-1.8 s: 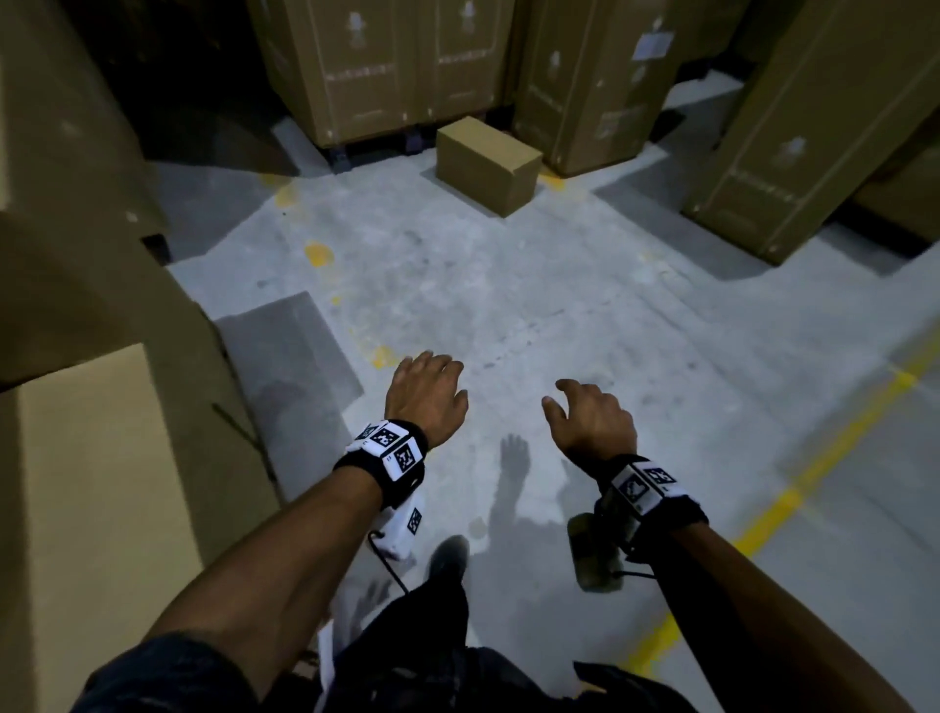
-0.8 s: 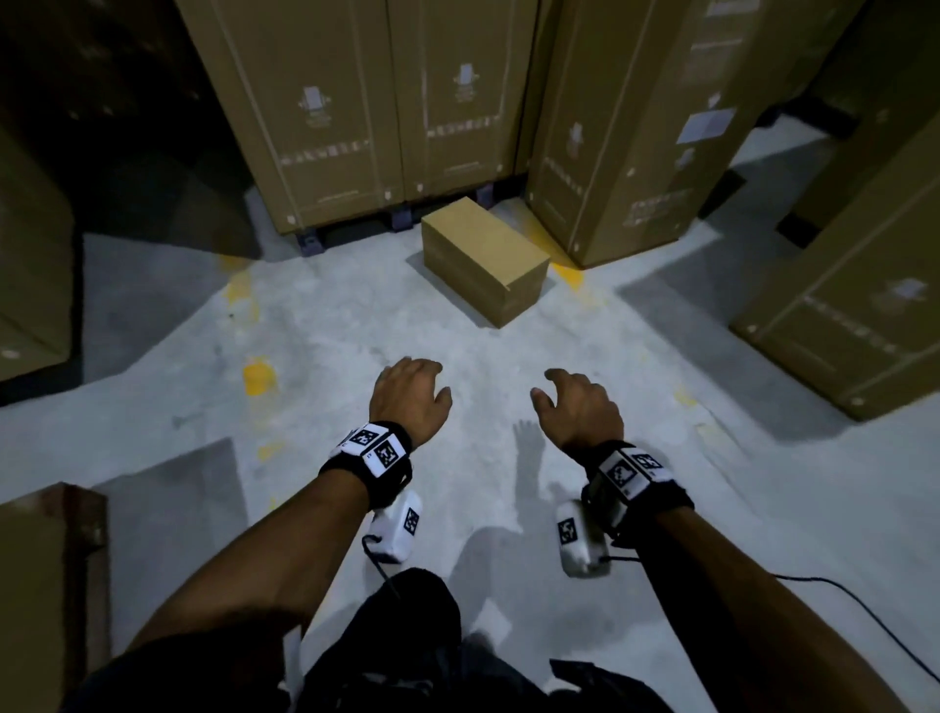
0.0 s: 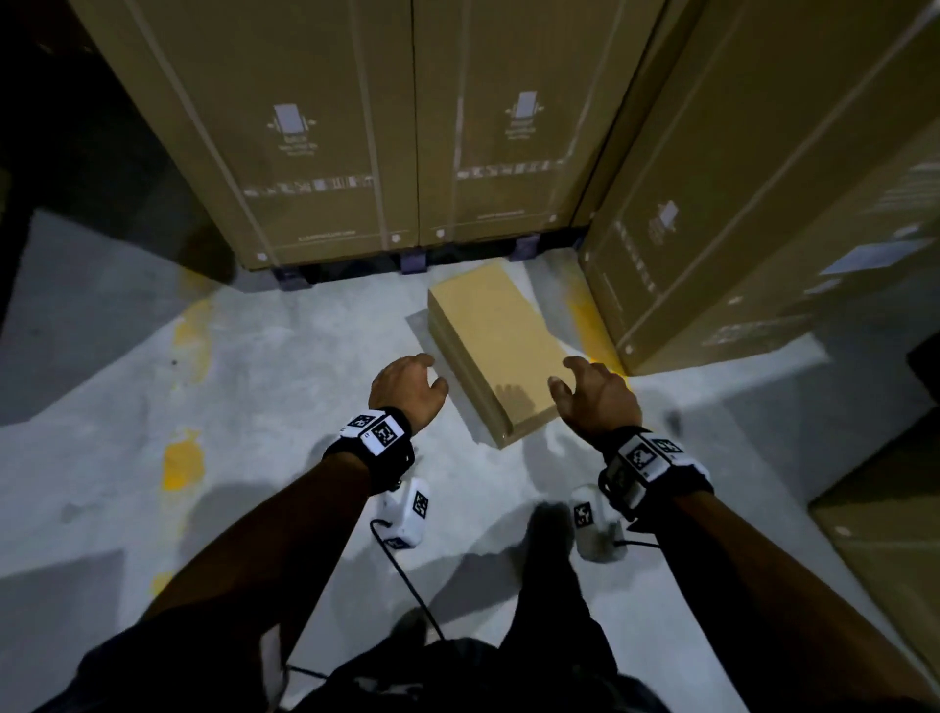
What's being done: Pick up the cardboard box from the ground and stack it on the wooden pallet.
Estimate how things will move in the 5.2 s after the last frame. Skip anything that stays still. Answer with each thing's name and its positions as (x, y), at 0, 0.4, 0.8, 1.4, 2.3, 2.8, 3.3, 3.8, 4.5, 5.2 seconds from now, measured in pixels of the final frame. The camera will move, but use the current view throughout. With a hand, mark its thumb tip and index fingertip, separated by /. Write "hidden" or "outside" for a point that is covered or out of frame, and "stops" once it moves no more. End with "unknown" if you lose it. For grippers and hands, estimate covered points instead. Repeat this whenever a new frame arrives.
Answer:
small plain cardboard box: (499, 350) (499, 350) (499, 350) (492, 346) (335, 569) outside outside outside outside outside
left hand: (441, 377)/(429, 359) (474, 339)/(450, 343) (487, 345)/(456, 346) (493, 347)/(454, 355) (339, 617)/(302, 658) outside outside outside outside outside
right hand: (554, 384)/(568, 365) (538, 327)/(546, 311) (525, 329)/(540, 311) (510, 339)/(526, 310) (346, 565)/(312, 514) outside outside outside outside outside

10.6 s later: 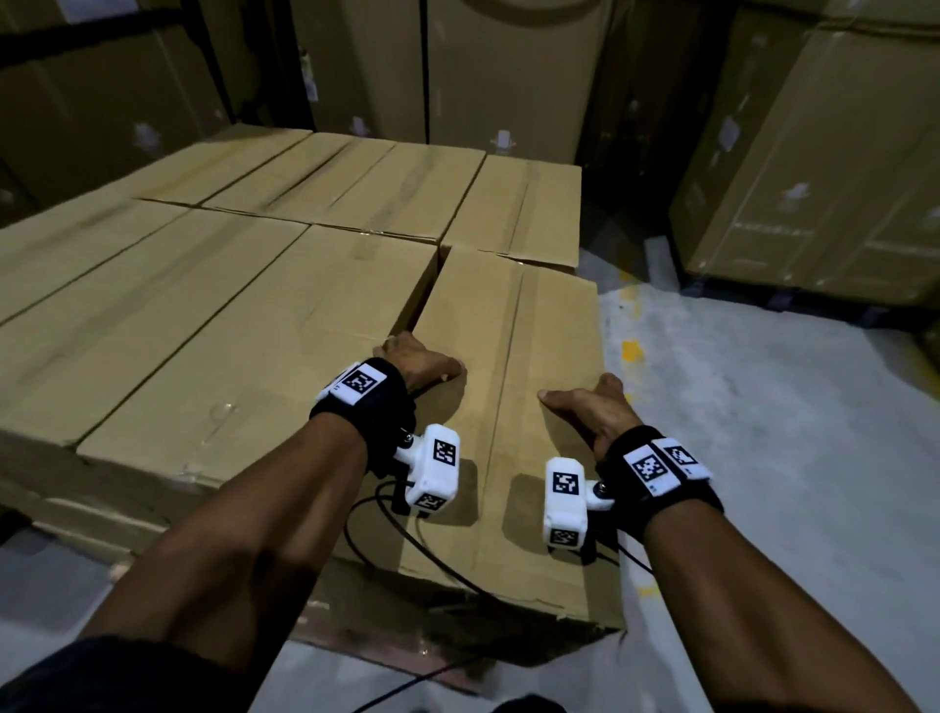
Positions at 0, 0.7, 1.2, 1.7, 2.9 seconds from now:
small plain cardboard box: (499, 404) (482, 388) (469, 377) (465, 390) (431, 423)
left hand: (459, 361)/(404, 344) (439, 356)/(390, 336) (438, 362)/(392, 328) (409, 393)/(380, 407) (325, 510)/(338, 440)
right hand: (547, 398)/(593, 378) (506, 379)/(566, 369) (510, 382)/(575, 367) (504, 406)/(558, 377) (453, 541)/(490, 473)

